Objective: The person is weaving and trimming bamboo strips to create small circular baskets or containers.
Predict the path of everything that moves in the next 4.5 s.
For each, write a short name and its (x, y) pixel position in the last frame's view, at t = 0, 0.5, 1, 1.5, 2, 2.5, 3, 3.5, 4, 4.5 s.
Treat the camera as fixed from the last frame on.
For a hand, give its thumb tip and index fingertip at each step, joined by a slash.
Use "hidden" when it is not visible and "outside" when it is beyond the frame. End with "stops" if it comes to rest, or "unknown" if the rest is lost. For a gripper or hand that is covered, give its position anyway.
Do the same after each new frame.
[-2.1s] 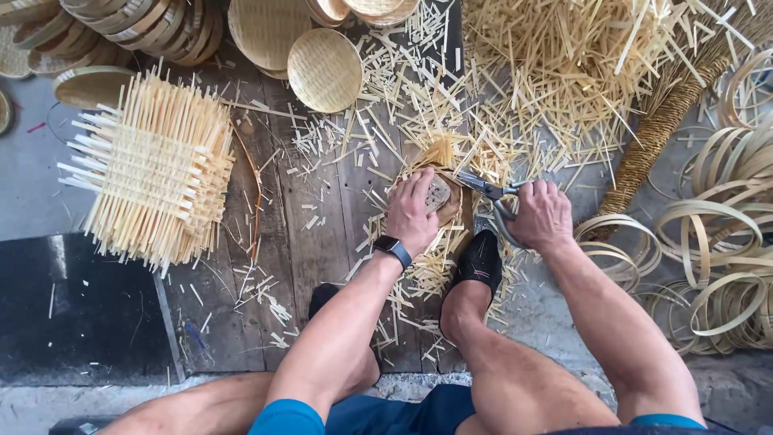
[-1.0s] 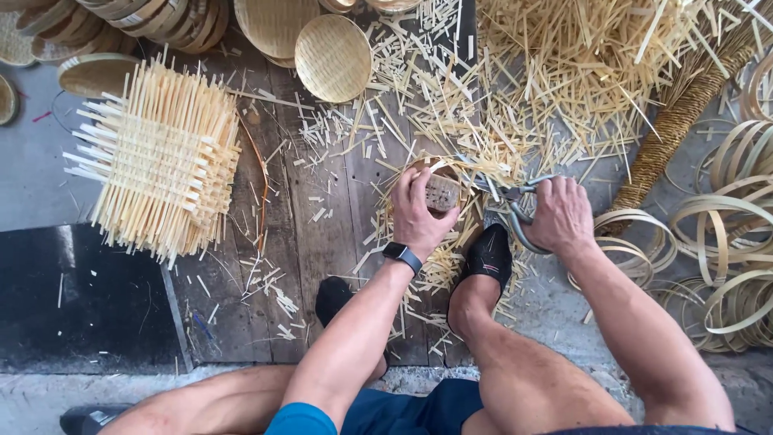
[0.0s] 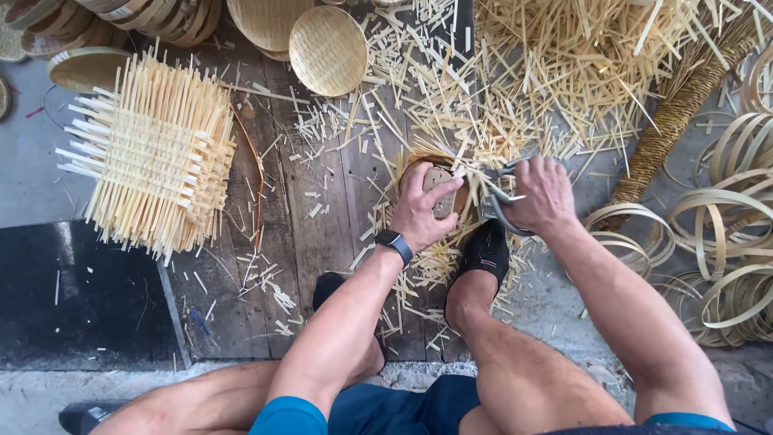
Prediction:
large metal scissors: (498, 184) (503, 182) (504, 183) (524, 181) (519, 179) (543, 147) stops
round wooden mold with block handle: (436, 190) (440, 192) (433, 193) (436, 193) (441, 191) (443, 201) (444, 204) (430, 190) (446, 210) (458, 216)
small round woven basket: (425, 162) (433, 161) (437, 164) (435, 163) (447, 162) (449, 168) (450, 173) (430, 160) (436, 188) (425, 198)
left hand: (453, 216)/(457, 181) (435, 214)/(439, 169) (436, 217)/(450, 183) (452, 222)/(457, 197) (444, 221)/(453, 201) (432, 171)/(430, 159) (431, 173)/(429, 167) (406, 218)/(417, 204) (431, 187)/(430, 183) (416, 178)/(416, 193)
right hand: (494, 198)/(527, 172) (504, 193)/(532, 178) (525, 195)/(539, 179) (524, 194)/(555, 184) (532, 188)/(550, 188) (489, 190)/(501, 170) (469, 183)/(472, 187) (457, 199)/(458, 205) (433, 210)/(460, 200) (461, 218)/(467, 204)

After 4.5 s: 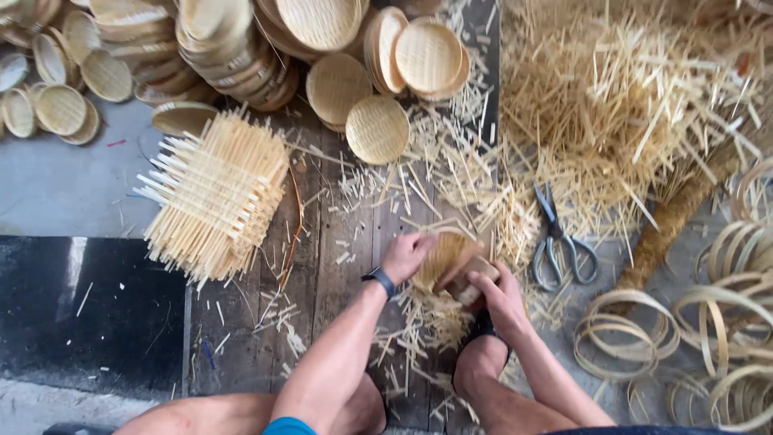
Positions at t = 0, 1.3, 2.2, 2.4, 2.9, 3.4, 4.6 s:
round wooden mold with block handle: (469, 273) (432, 241) (431, 227) (431, 227) (431, 227) (431, 227) hidden
woven bamboo mat: hidden (205, 188) (215, 158) (218, 166) (216, 168) (52, 113) (446, 227)
woven bamboo mat: hidden hidden hidden hidden hidden (144, 58) (339, 184)
left hand: (432, 236)/(429, 251) (335, 201)/(325, 171) (207, 195)/(211, 189) (266, 245)/(240, 203) (262, 226)/(255, 206) (86, 144)/(94, 147) (427, 282)/(433, 262)
right hand: (471, 275)/(477, 264) (450, 240)/(449, 240) (477, 239)/(468, 241) (480, 243)/(470, 244) (476, 242)/(469, 246) (482, 239)/(474, 242) (497, 249)/(490, 236)

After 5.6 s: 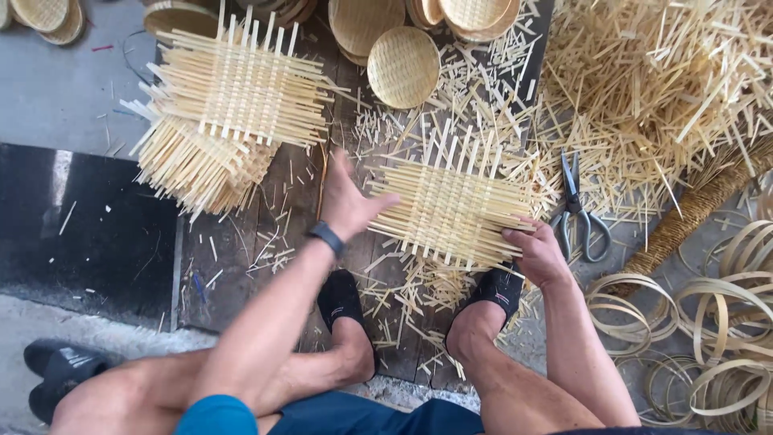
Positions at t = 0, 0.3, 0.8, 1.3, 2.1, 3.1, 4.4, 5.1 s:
thin bamboo ring: hidden hidden (631, 313) (616, 314) (622, 289) (483, 230) (434, 213) (436, 209)
left hand: (397, 198)/(339, 146) (433, 201)/(410, 145) (442, 244)/(461, 212) (442, 241)/(461, 206) (575, 288)/(599, 262) (450, 175)/(456, 208) (414, 193)/(411, 189) (410, 197)/(406, 193)
right hand: (505, 230)/(498, 216) (503, 228)/(497, 214) (521, 231)/(516, 218) (637, 321)/(637, 316) (630, 308)/(635, 290) (523, 230)/(513, 221) (478, 212)/(485, 209) (477, 209)/(484, 205)

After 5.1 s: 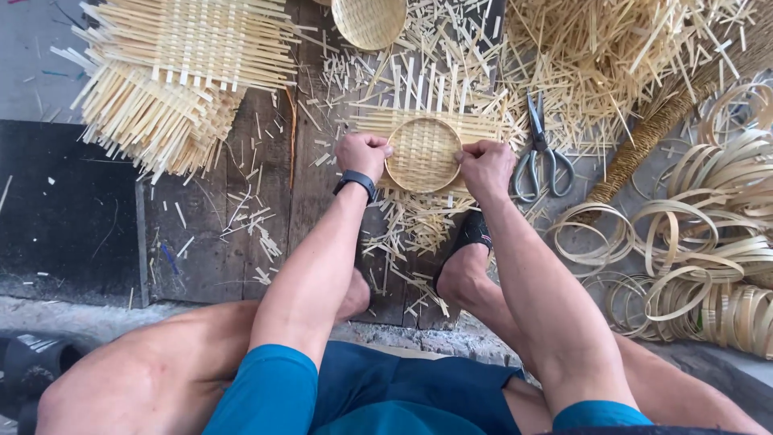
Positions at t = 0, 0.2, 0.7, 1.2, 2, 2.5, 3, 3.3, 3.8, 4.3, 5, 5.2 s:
large metal scissors: (540, 143) (540, 143) (540, 143) (540, 143) (540, 143) (540, 143) (540, 143) (540, 143) (544, 150) (561, 169) (514, 176) (511, 176)
round wooden mold with block handle: hidden hidden hidden hidden hidden hidden hidden hidden (433, 153) (446, 151) stops
woven bamboo mat: (424, 147) (424, 147) (424, 147) (424, 147) (432, 161) (428, 166) (416, 173) (444, 138) (456, 155) (469, 151) (455, 122) (452, 120)
thin bamboo ring: (424, 155) (425, 159) (426, 162) (431, 156) (433, 163) (428, 169) (416, 173) hidden hidden hidden hidden hidden
left hand: (390, 150)/(386, 145) (390, 150)/(384, 148) (389, 153)/(383, 150) (438, 124)/(439, 111) (436, 118)/(430, 122) (405, 136)/(396, 138) (417, 151)/(414, 132) (424, 158)/(428, 158) (450, 178)/(424, 128) (456, 182)/(463, 134) (467, 179)/(450, 132) (465, 178)/(453, 129)
right hand: (460, 156)/(466, 151) (459, 158)/(467, 153) (461, 161)/(466, 158) (420, 184)/(420, 207) (463, 143)/(467, 152) (413, 119)/(430, 128) (501, 94)/(497, 121) (622, 187)/(629, 184) (536, 192)/(555, 179) (531, 182)/(528, 199) (507, 198)/(534, 188) (519, 196)/(533, 188)

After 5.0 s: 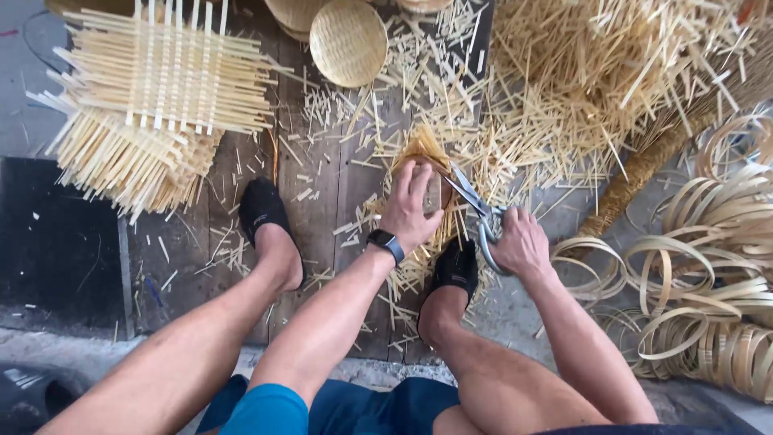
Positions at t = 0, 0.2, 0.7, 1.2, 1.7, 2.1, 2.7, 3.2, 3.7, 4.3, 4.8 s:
large metal scissors: (483, 211) (483, 210) (484, 205) (479, 196) (484, 205) (482, 195) (489, 203) (482, 199) (480, 196) (478, 202) (537, 183)
round wooden mold with block handle: (425, 187) (420, 185) (425, 192) (431, 199) (426, 198) (421, 194) (424, 199) (425, 200) (425, 201) (426, 206) (423, 210)
woven bamboo mat: (424, 157) (420, 155) (427, 165) (433, 173) (413, 173) (415, 164) (423, 172) (425, 174) (426, 175) (432, 180) (432, 182)
left hand: (438, 213)/(419, 167) (436, 212)/(421, 165) (427, 211)/(421, 172) (419, 214)/(440, 180) (429, 221)/(445, 200) (431, 217)/(436, 193) (426, 214)/(419, 173) (443, 221)/(441, 183) (436, 225)/(449, 204) (421, 236)/(443, 226) (415, 174)/(407, 170)
right hand: (481, 231)/(509, 221) (494, 227)/(510, 219) (488, 222)/(513, 213) (481, 214)/(508, 199) (498, 211)/(512, 200) (496, 213)/(511, 195) (492, 219)/(518, 206) (483, 214)/(512, 194) (479, 219)/(506, 187) (489, 226)/(510, 204) (517, 219)/(558, 195)

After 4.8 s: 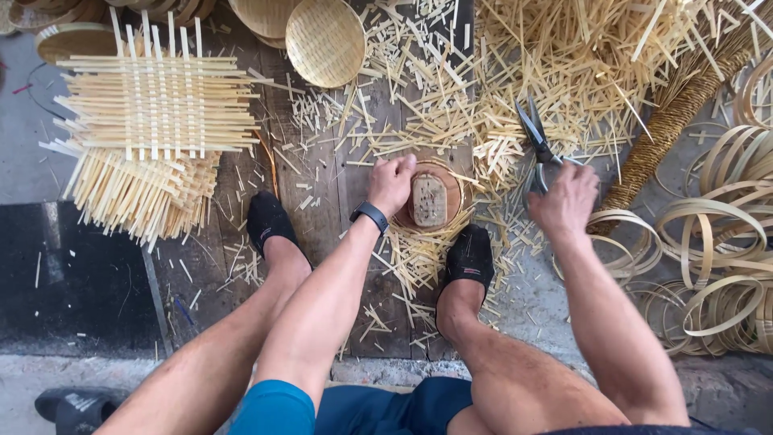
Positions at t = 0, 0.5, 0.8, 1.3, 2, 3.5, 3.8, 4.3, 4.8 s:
round wooden mold with block handle: (429, 198) (434, 210) (434, 204) (426, 189) (442, 207) (424, 199) (397, 199) (404, 202) hidden
woven bamboo mat: (435, 168) (443, 181) (437, 176) (425, 159) (430, 190) hidden hidden hidden hidden
woven bamboo mat: (163, 104) (163, 104) (163, 104) (163, 104) (163, 104) (163, 104) (163, 104) (339, 136) (398, 188)
left hand: (416, 162)/(409, 159) (434, 173)/(432, 170) (420, 171)/(421, 171) (402, 211)/(410, 206) (421, 206)/(411, 188) (404, 178)/(405, 177) (301, 139)/(300, 167) (365, 193)/(360, 181) (390, 226)/(386, 221)
right hand: (529, 195)/(572, 164) (461, 193)/(464, 196) (463, 198)/(463, 199) (455, 197)/(453, 205) (435, 211)/(456, 196) (461, 182)/(444, 178) (427, 197)/(422, 192) (477, 181)/(454, 180) (444, 196)/(444, 180)

